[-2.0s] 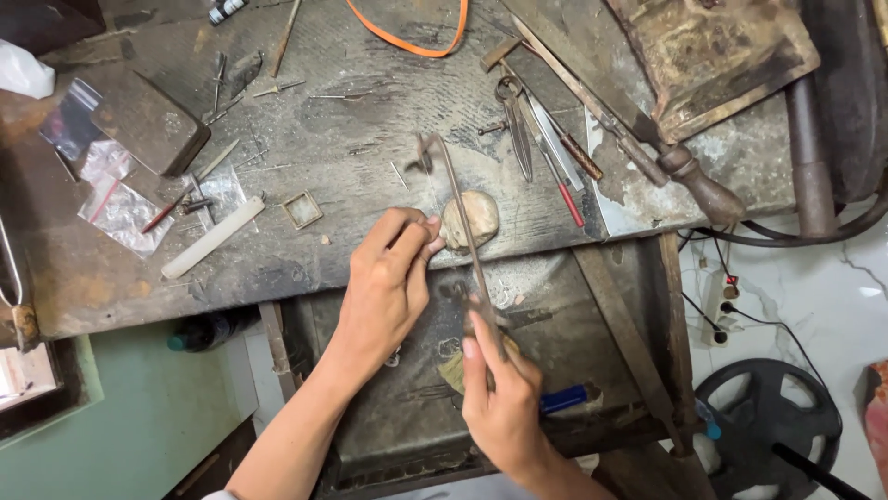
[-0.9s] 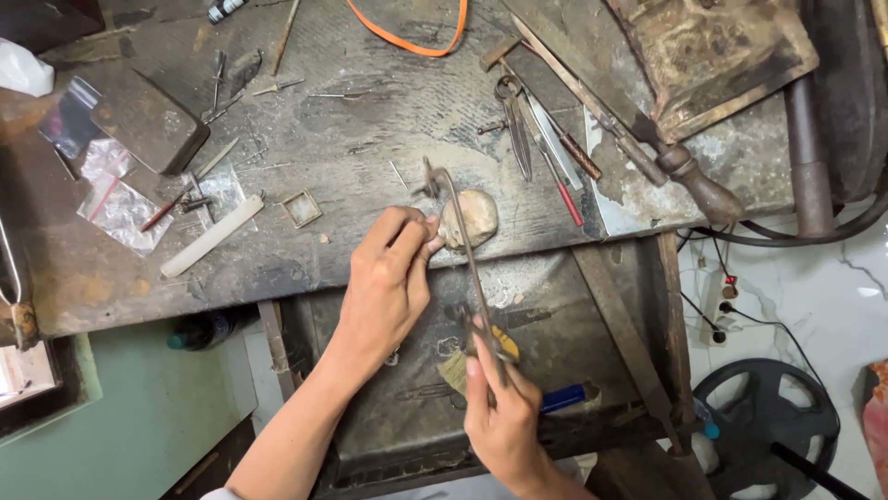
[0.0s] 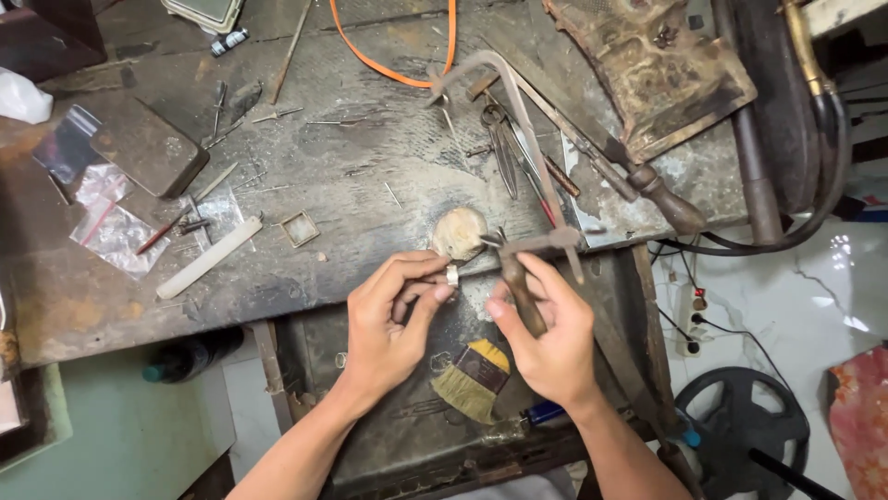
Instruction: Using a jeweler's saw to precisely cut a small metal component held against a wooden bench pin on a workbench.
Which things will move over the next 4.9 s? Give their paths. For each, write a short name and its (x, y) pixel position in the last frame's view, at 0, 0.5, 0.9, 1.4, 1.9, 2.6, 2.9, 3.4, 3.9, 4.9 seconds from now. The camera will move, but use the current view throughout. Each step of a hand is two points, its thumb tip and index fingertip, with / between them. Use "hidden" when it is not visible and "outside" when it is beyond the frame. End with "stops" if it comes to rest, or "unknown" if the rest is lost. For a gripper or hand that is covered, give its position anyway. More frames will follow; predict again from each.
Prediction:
jeweler's saw with wooden handle: (541, 181) (551, 167) (555, 170) (564, 170) (569, 172) (570, 172) (569, 171) (571, 174) (581, 172) (531, 194)
small silver ring: (452, 276) (471, 287) (474, 291) (478, 292) (478, 295) (477, 295) (477, 294) (475, 294) (458, 280) (398, 246)
left hand: (446, 284)/(446, 263) (460, 295)/(457, 267) (465, 299)/(457, 263) (469, 302)/(456, 263) (473, 303)/(456, 259) (473, 305)/(451, 258) (471, 305)/(451, 257) (465, 302)/(448, 255) (452, 292)/(431, 247) (467, 295)/(463, 266)
right hand: (491, 305)/(512, 256) (478, 298)/(507, 243) (481, 300)/(510, 247) (485, 305)/(516, 252) (483, 303)/(516, 254) (485, 304)/(516, 255) (484, 305)/(516, 254) (490, 300)/(519, 254) (496, 296)/(527, 250) (484, 305)/(504, 272)

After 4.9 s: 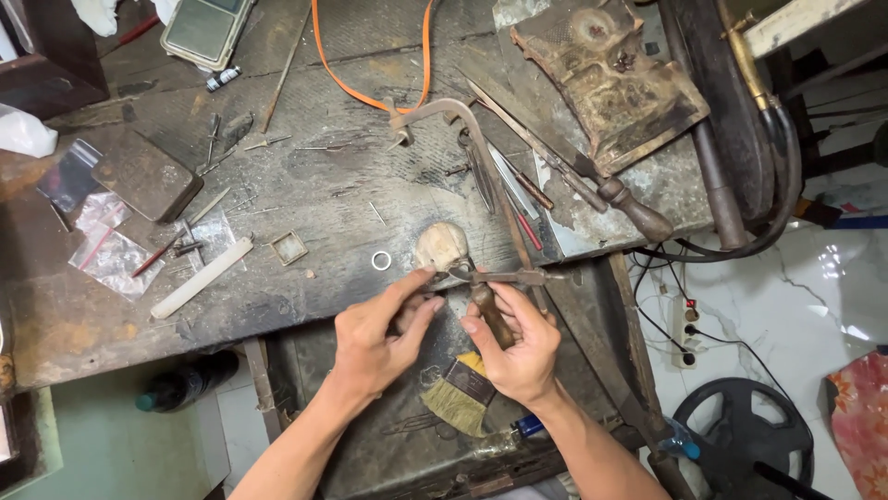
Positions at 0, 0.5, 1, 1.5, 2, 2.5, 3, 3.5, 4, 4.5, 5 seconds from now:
jeweler's saw with wooden handle: (502, 208) (493, 209) (486, 223) (450, 242) (379, 279) (376, 297) (476, 237) (479, 276) (458, 274) stops
small silver ring: (382, 260) (382, 260) (382, 260) (382, 260) (382, 260) (382, 260) (382, 260) (415, 257) stops
white wax stick: (203, 278) (203, 278) (225, 258) (265, 265) (384, 305) (285, 256) (205, 263) stops
left hand: (445, 306)/(440, 277) (424, 296)/(416, 268) (235, 261)/(221, 243) (255, 288)/(262, 265) (378, 318)/(387, 289) (279, 280)/(276, 248) (378, 281)/(370, 247) (416, 262)/(414, 249) (411, 261)/(414, 254) (408, 262)/(413, 260) (404, 263)/(412, 264)
right hand: (463, 315)/(480, 282) (461, 312)/(476, 279) (459, 327)/(473, 294) (456, 333)/(461, 297) (436, 347)/(443, 309) (431, 351)/(434, 315) (474, 342)/(477, 307) (477, 382)/(485, 356) (463, 362)/(464, 332) stops

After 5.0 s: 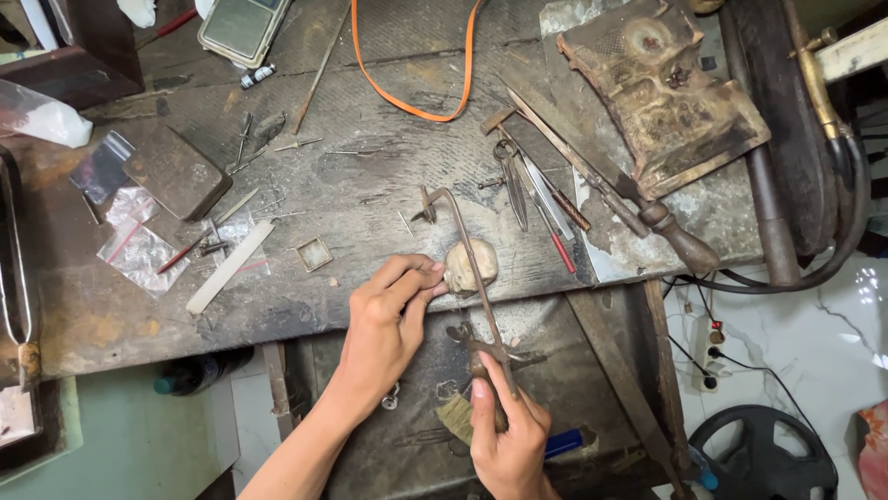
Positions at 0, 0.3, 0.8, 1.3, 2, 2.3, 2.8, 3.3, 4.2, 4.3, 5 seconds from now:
jeweler's saw with wooden handle: (481, 292) (481, 290) (488, 305) (496, 316) (500, 317) (499, 320) (489, 295) (482, 283) (493, 321) (497, 321) (481, 287)
right hand: (479, 391)/(484, 360) (480, 390)/(482, 357) (487, 406)/(488, 369) (492, 413)/(494, 376) (497, 417)/(497, 376) (499, 418)/(498, 378) (488, 398)/(488, 360) (481, 393)/(482, 356) (488, 415)/(488, 381) (491, 422)/(491, 388) (479, 393)/(483, 358)

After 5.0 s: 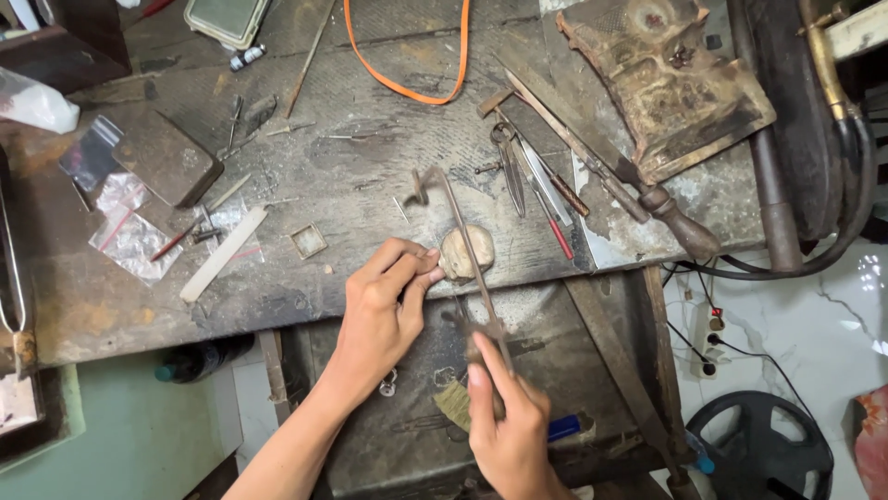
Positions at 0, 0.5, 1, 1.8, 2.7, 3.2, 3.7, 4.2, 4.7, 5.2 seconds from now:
jeweler's saw with wooden handle: (477, 272) (488, 308) (495, 305) (496, 303) (487, 288) (494, 304) (486, 277) (496, 303) (484, 283) (475, 257)
left hand: (433, 267)/(435, 270) (435, 267)/(433, 271) (430, 268)/(430, 274) (432, 268)/(427, 278) (428, 269)/(432, 274) (431, 269)/(427, 281) (430, 268)/(423, 285) (431, 268)/(435, 265) (430, 268)/(431, 276) (432, 266)/(427, 280)
right hand: (475, 378)/(479, 344) (485, 403)/(486, 370) (486, 402)/(489, 368) (484, 398)/(488, 364) (482, 394)/(485, 359) (487, 401)/(488, 365) (477, 380)/(480, 345) (485, 404)/(490, 370) (477, 384)/(481, 349) (471, 368)/(474, 333)

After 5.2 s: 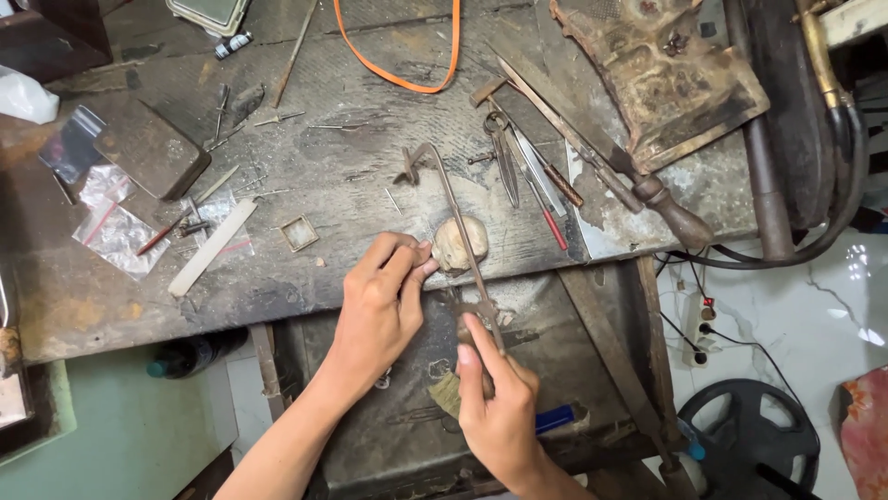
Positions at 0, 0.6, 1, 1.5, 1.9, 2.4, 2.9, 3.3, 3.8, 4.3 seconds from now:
jeweler's saw with wooden handle: (468, 249) (483, 294) (475, 268) (473, 265) (475, 275) (479, 291) (470, 260) (472, 267) (478, 301) (508, 291)
right hand: (465, 360)/(468, 324) (469, 392)/(475, 358) (467, 374)/(472, 340) (465, 374)/(468, 341) (468, 381)/(473, 345) (468, 386)/(474, 354) (463, 369)/(470, 335) (461, 374)/(469, 340) (465, 390)/(472, 359) (488, 392)/(496, 365)

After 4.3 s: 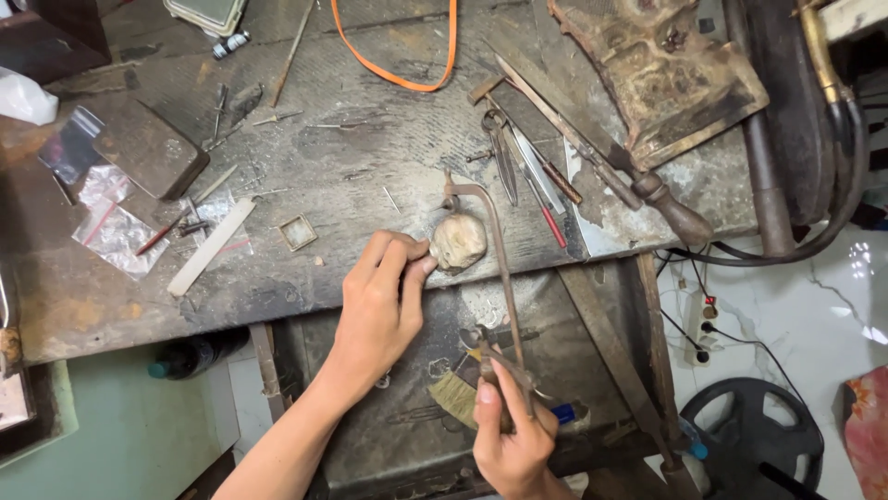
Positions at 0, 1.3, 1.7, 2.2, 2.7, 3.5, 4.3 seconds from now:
jeweler's saw with wooden handle: (506, 292) (468, 255) (466, 253) (466, 251) (479, 292) (478, 280) (476, 264)
right hand: (487, 392)/(495, 365) (472, 359)/(475, 327) (468, 356)/(471, 325) (466, 365)/(471, 330) (477, 391)/(479, 356) (476, 381)/(478, 345) (472, 374)/(473, 337)

